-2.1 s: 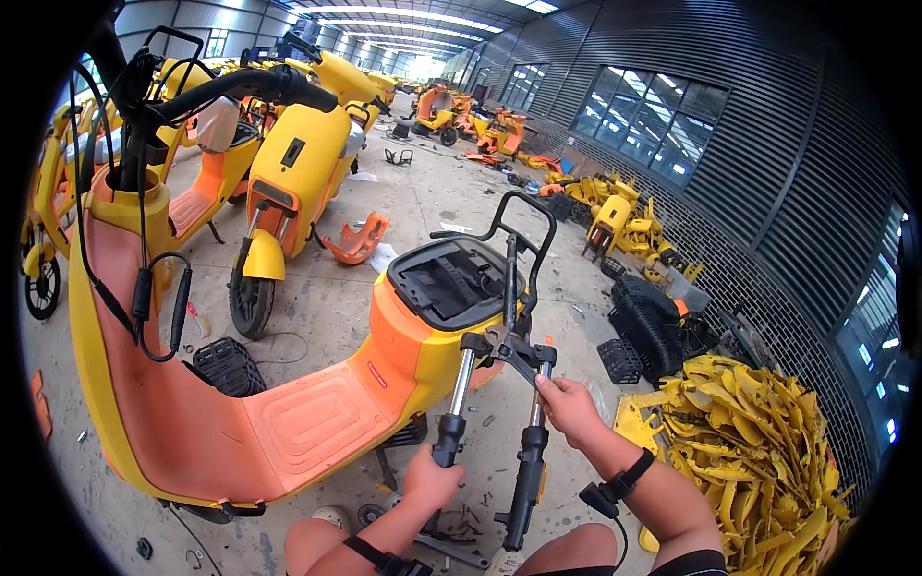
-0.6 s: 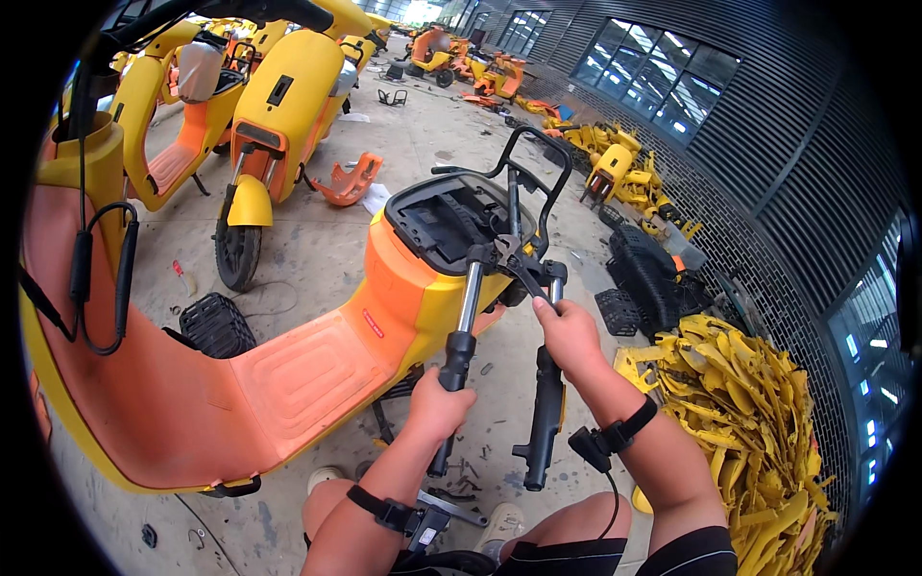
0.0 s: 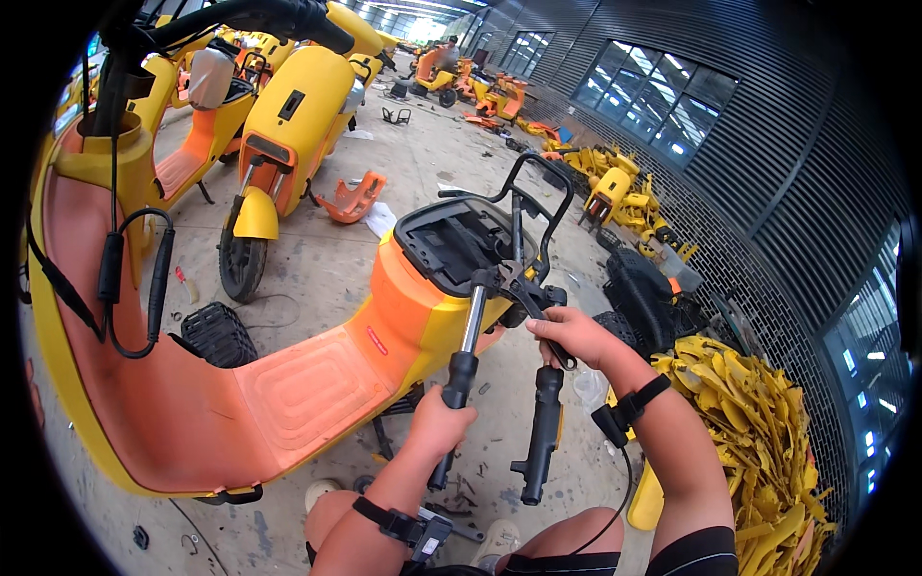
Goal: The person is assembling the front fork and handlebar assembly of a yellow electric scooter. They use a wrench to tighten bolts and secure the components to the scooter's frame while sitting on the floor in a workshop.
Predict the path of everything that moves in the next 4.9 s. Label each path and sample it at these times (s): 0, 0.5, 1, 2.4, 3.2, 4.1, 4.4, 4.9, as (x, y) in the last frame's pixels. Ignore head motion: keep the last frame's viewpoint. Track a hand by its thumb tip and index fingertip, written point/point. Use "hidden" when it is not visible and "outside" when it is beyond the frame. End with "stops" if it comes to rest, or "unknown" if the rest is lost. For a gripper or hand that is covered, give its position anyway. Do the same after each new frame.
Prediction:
black adjustable wrench: (536, 312) (523, 309) (511, 307) (559, 346) (576, 382) (528, 451) stops
left hand: (471, 411)/(456, 403) (469, 414)/(449, 408) (473, 413)/(450, 406) (474, 415)/(451, 408) (462, 414)/(448, 406) (482, 430)/(483, 412) (483, 426)/(484, 405) (482, 422)/(486, 405)
right hand: (525, 327)/(536, 336) (509, 315)/(519, 329) (498, 318)/(505, 328) (553, 318)/(544, 333) (566, 404)/(557, 405) (532, 473)/(515, 474) unknown

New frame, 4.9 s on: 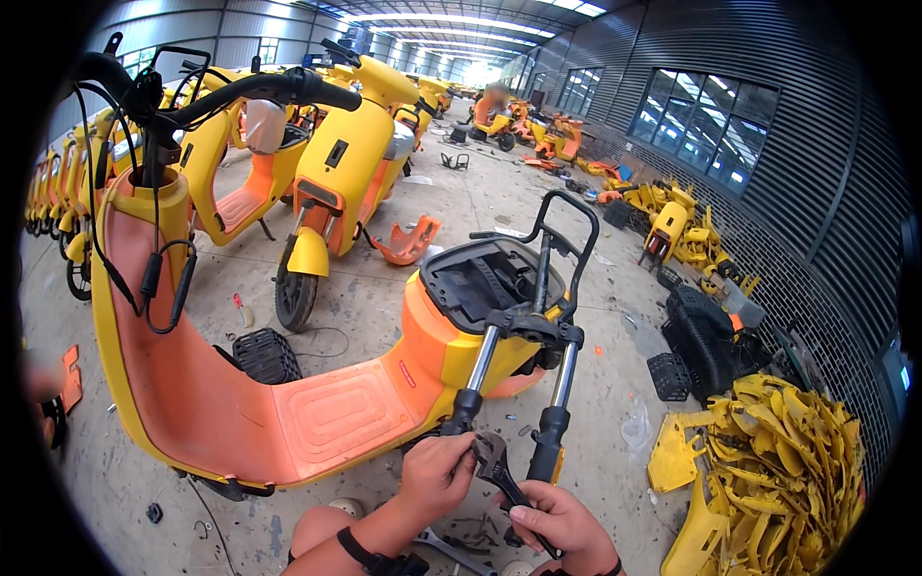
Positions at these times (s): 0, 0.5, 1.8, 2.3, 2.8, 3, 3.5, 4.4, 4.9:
black adjustable wrench: (511, 492) (508, 493) (512, 516) (495, 527) (485, 508) (554, 471) (569, 465) (529, 486) (528, 485)
small metal hex key: (462, 461) hidden (469, 486) (448, 493) (421, 448) (397, 408) (411, 417) hidden hidden
left hand: (473, 454)/(476, 437) (470, 458)/(470, 441) (474, 477)/(483, 471) (458, 481)/(464, 477) (419, 440)/(429, 437) (399, 414)/(407, 405) (436, 421)/(431, 410) (508, 480)/(502, 468) (505, 480)/(500, 467)
right hand: (513, 510)/(494, 504) (506, 514)/(490, 500) (514, 532)/(501, 520) (489, 543)/(481, 527) (488, 521)/(481, 510) (544, 489)/(534, 475) (559, 480)/(558, 463) (520, 490)/(530, 491) (509, 492)/(530, 492)

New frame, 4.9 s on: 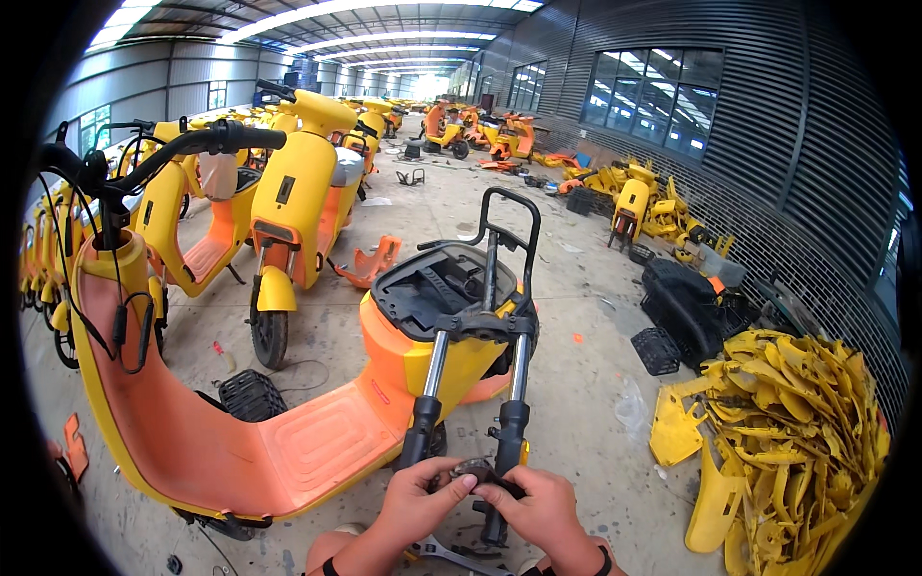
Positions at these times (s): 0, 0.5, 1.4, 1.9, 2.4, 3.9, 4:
black adjustable wrench: (497, 482) (505, 488) (483, 498) (459, 505) (330, 454) (349, 418) (349, 417)
left hand: (471, 480)/(467, 468) (478, 483)/(474, 470) (456, 496)/(455, 478) (432, 493)/(426, 476) (318, 445)/(313, 445) (334, 404)/(331, 411) (334, 403)/(331, 410)
right hand: (477, 491)/(502, 489) (488, 495)/(505, 493) (472, 505)/(490, 508) (443, 520)/(456, 505) outside outside outside

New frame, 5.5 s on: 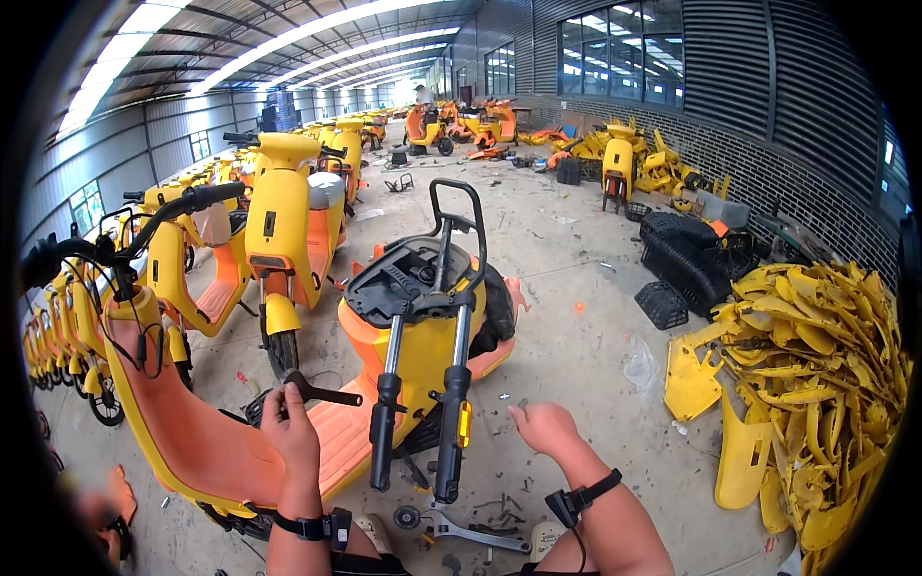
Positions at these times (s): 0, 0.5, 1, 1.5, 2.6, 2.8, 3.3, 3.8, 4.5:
black adjustable wrench: (320, 393) (442, 409) (530, 408) (534, 416) (514, 416) (516, 415) (526, 421) (511, 415) (507, 417)
left hand: (291, 386)/(294, 390) (419, 390)/(416, 381) (432, 309)/(436, 320) (432, 272)/(436, 272) (441, 288)/(441, 283) (443, 291)/(442, 285) (442, 293)/(442, 284) (445, 294)/(444, 284) (439, 293)/(436, 289)
right hand: (523, 418)/(522, 414) (493, 412)/(497, 388) (521, 391)/(514, 402) (527, 401)/(525, 409) (502, 404)/(501, 409) (505, 403)/(504, 408) (514, 392)/(512, 411) (501, 399)/(501, 417) (495, 401)/(494, 419)

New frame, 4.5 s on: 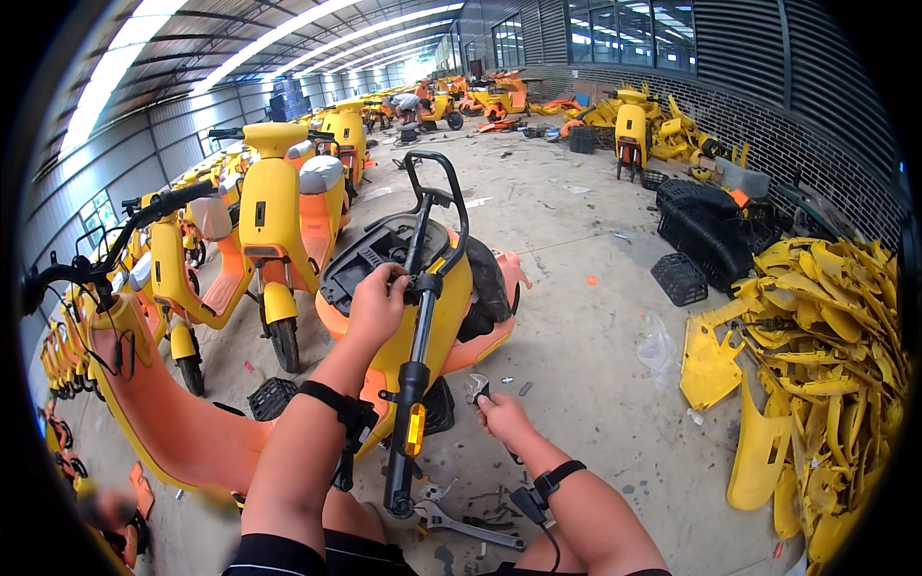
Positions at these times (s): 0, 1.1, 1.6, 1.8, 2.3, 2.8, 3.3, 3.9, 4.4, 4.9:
black adjustable wrench: (493, 412) (495, 403) (497, 404) (488, 401) (489, 389) (483, 393) (491, 397) (519, 384) (541, 411) (536, 412)
right hand: (479, 395)/(479, 413) (475, 393)/(485, 416) (479, 396)/(490, 412) (474, 396)/(488, 411) (473, 385)/(486, 401) (469, 384)/(480, 406) (472, 389)/(488, 410) (504, 384)/(509, 395) (525, 389)/(525, 398) (521, 393)/(521, 401)

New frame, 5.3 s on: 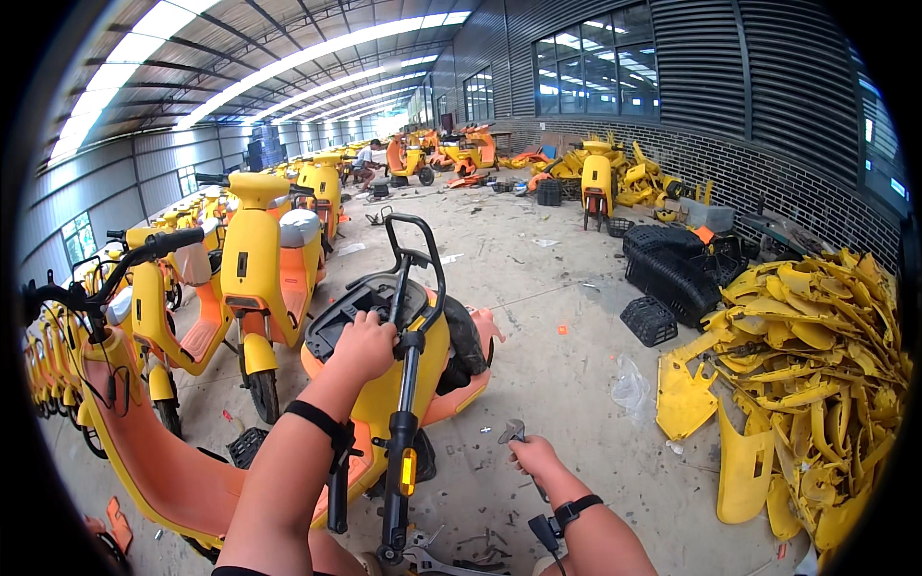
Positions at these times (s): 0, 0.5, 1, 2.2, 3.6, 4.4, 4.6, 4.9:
black adjustable wrench: (527, 458) (518, 453) (506, 452) (489, 448) (480, 459) (463, 454) (455, 460) (477, 466)
left hand: (394, 342)/(390, 338) (389, 346)/(385, 350) (403, 341)/(390, 348) (389, 347)/(384, 351) (421, 358)/(417, 357) (393, 340)/(381, 335) (397, 344)/(385, 335) (392, 347)/(386, 340)
right hand: (510, 444)/(511, 452) (504, 445)/(506, 453) (494, 448)/(496, 457) (483, 451)/(491, 454) (483, 464)/(487, 463) (469, 460)/(472, 460) (460, 466)/(463, 465) (482, 479)/(485, 481)

